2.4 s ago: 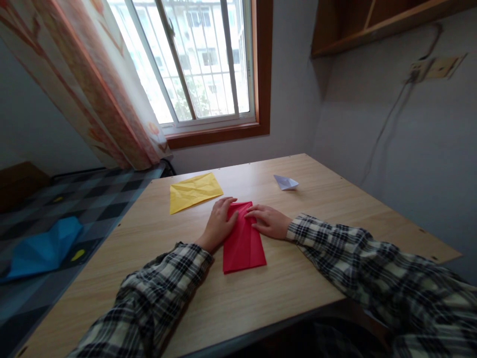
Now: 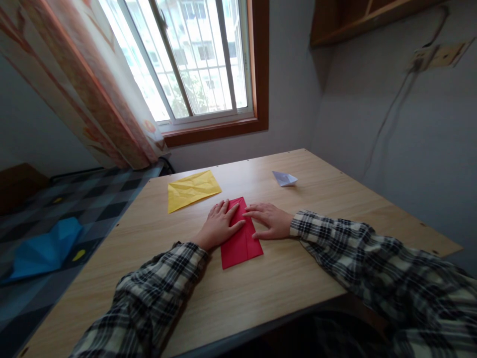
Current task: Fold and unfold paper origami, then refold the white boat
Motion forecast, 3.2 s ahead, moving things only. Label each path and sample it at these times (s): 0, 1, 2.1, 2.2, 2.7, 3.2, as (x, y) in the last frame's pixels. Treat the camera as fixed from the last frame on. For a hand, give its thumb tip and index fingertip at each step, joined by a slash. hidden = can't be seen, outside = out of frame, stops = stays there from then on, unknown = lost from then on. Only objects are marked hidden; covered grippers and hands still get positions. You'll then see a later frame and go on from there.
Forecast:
left hand: (244, 223)/(238, 206) (242, 219)/(239, 206) (246, 223)/(247, 209) stops
right hand: (253, 238)/(243, 217) (256, 246)/(241, 216) (253, 221)/(245, 215) (253, 220)/(246, 214) (253, 219)/(247, 210) (253, 215)/(247, 207)

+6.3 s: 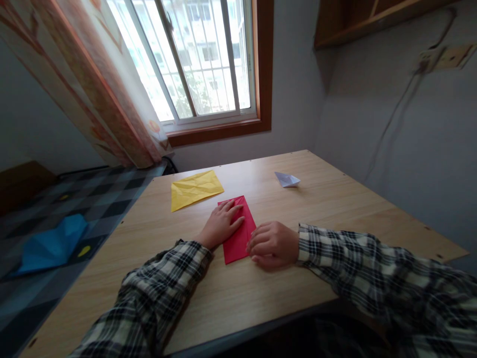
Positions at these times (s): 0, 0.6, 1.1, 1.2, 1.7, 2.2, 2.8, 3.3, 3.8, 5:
red origami paper: (238, 231) (238, 229) (239, 229) (239, 229) (241, 225) (243, 219) (244, 215) (242, 215) (242, 215) (253, 233)
left hand: (243, 218)/(244, 208) (237, 212)/(241, 209) (236, 211)/(240, 209) (236, 211)/(240, 209) (235, 209)/(239, 208) (235, 205)/(238, 206) (230, 206)/(220, 183) (236, 211)/(231, 187) (237, 214)/(237, 197) (247, 227)/(255, 217)
right hand: (253, 260)/(251, 260) (249, 257)/(238, 240) (249, 254)/(243, 249) (249, 254)/(244, 249) (255, 235)/(250, 235) (257, 214)/(256, 214) (262, 203)/(259, 199) (262, 207)/(260, 196) (265, 205)/(263, 194) (264, 202)/(257, 189)

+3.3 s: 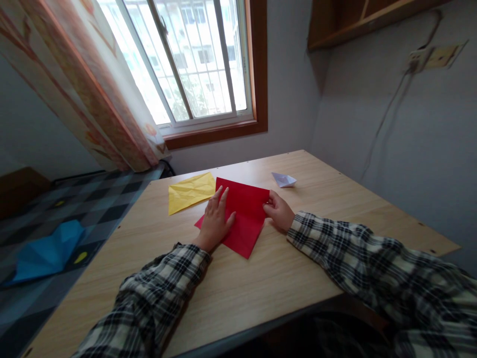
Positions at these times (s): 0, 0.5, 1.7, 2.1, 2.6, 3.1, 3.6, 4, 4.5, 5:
red origami paper: (240, 216) (240, 217) (251, 234) stops
left hand: (234, 212)/(229, 189) (236, 216)/(235, 198) (245, 228)/(254, 218) (246, 229)/(255, 222) (247, 230)/(256, 225) (248, 229)/(256, 222) (242, 220)/(246, 216) (238, 216)/(240, 209) (238, 217)/(240, 205) (239, 216)/(244, 211)
right hand: (260, 208)/(258, 197) (263, 206)/(261, 195) (262, 203)/(255, 190) (261, 208)/(253, 197) (261, 212)/(252, 202) (263, 212)/(252, 202) (266, 212)/(252, 207) (265, 211)/(250, 207) (267, 210)/(253, 209) (269, 211)/(254, 213)

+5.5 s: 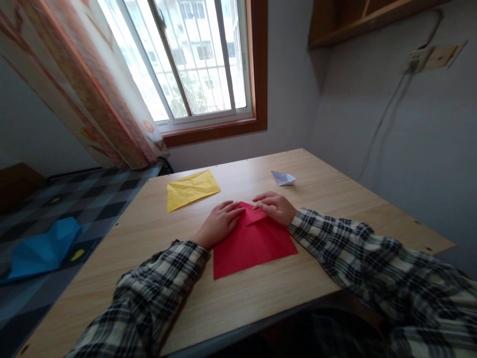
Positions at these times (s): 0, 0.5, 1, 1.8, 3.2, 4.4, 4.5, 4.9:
left hand: (239, 218)/(247, 211) (241, 225)/(252, 215) (240, 225)/(250, 213) (242, 223)/(250, 212) (244, 220)/(240, 205) (245, 220)/(240, 205) (245, 220)/(241, 205) (247, 222)/(244, 207)
right hand: (259, 205)/(253, 210) (257, 216)/(248, 214) (255, 228)/(246, 213) (254, 226)/(247, 211) (256, 217)/(253, 207) (263, 215)/(269, 220) (265, 215)/(270, 221) (253, 219)/(250, 202)

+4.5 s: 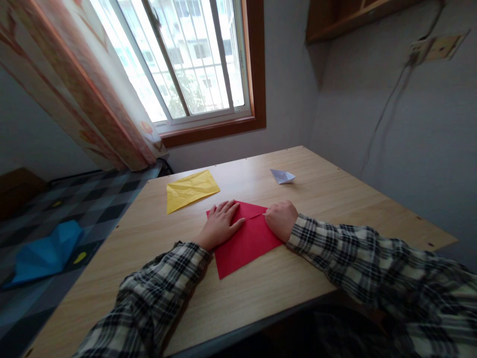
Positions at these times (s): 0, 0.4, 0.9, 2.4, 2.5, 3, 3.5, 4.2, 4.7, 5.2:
left hand: (245, 220)/(240, 204) (247, 222)/(244, 206) (248, 226)/(246, 208) (230, 210)/(226, 203) (230, 210)/(228, 204) (233, 210)/(236, 206) (236, 209)/(239, 194) (241, 218)/(251, 209) (244, 221)/(252, 219) (243, 221)/(250, 217)
right hand: (265, 214)/(270, 220) (253, 219)/(250, 202) (248, 235)/(243, 215) (251, 223)/(248, 209) stops

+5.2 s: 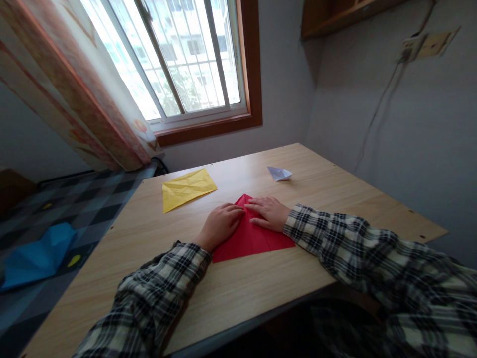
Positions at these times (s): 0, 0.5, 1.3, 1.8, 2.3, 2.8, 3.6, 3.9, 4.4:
red origami paper: (247, 230) (247, 230) (248, 230) (249, 231) (248, 233) (249, 236) stops
left hand: (241, 218)/(248, 214) (241, 218)/(249, 214) (242, 216)/(242, 217) (237, 223)/(240, 223) (237, 217)/(237, 219) (242, 217)/(245, 207) stops

